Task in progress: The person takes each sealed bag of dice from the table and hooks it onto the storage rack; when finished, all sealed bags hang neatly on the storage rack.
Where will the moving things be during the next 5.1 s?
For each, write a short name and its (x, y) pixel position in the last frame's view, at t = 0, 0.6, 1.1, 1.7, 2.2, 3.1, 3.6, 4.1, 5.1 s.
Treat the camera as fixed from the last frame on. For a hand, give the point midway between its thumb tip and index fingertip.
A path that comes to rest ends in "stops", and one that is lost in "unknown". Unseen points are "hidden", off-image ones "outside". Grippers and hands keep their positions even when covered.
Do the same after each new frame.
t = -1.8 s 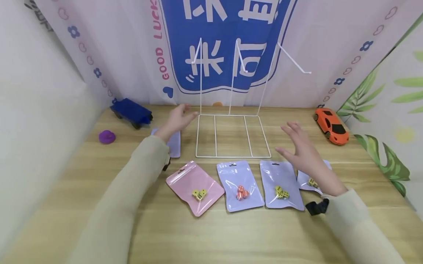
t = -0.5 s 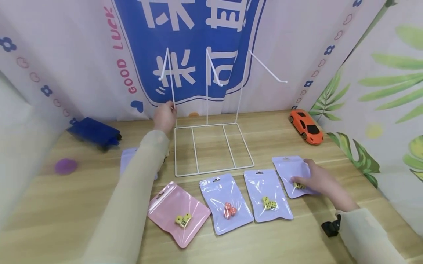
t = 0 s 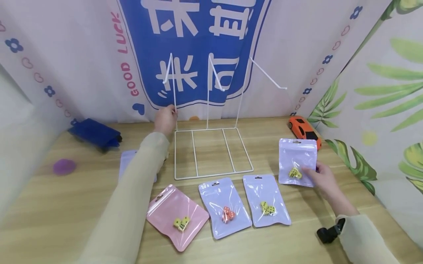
lavender bag of yellow dice: (297, 162) (284, 112) (277, 111) (262, 95) (253, 85) (250, 81) stops
lavender bag of yellow dice: (266, 199) (266, 199) (266, 199) (266, 199) (266, 199) (266, 199) (266, 199) (266, 199) (267, 178)
right hand: (298, 165) (285, 115) (279, 114) (263, 98) (254, 89) (262, 140) (249, 182) (251, 186) (267, 159)

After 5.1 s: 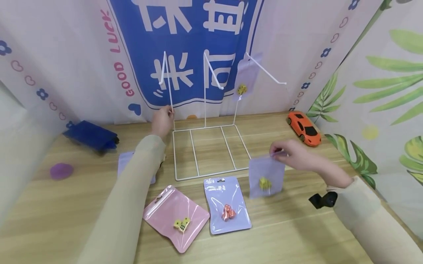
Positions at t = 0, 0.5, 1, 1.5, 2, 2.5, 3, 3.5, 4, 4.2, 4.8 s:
lavender bag of yellow dice: (266, 176) (277, 108) (271, 108) (272, 105) (253, 86) (242, 78) stops
right hand: (266, 156) (287, 86) (279, 86) (279, 84) (264, 72) (255, 64) (263, 90) (220, 182) (219, 189) (221, 191) (224, 181)

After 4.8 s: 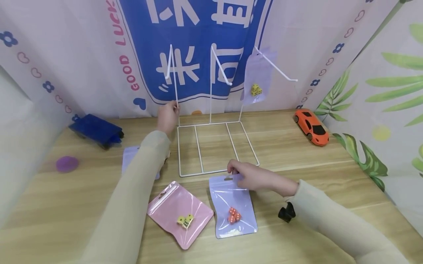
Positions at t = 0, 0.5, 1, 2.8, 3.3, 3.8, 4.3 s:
lavender bag of red dice: (233, 206) (228, 141) (225, 104) (211, 73) stops
right hand: (229, 178) (236, 126) (233, 81) (216, 109) (173, 187) (171, 197) (180, 191)

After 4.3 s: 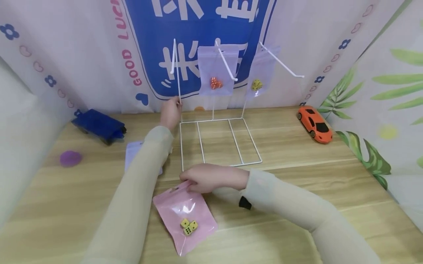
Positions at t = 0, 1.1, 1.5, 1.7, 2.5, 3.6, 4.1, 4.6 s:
pink bag of yellow dice: (184, 217) (233, 105) (226, 93) (226, 86) (220, 74) stops
left hand: (176, 104) (176, 103) (176, 103) (176, 103) (176, 104) (172, 105) (147, 138) (141, 152)
right hand: (183, 187) (241, 85) (235, 77) (234, 69) (230, 61) (248, 114) (245, 139) (246, 142)

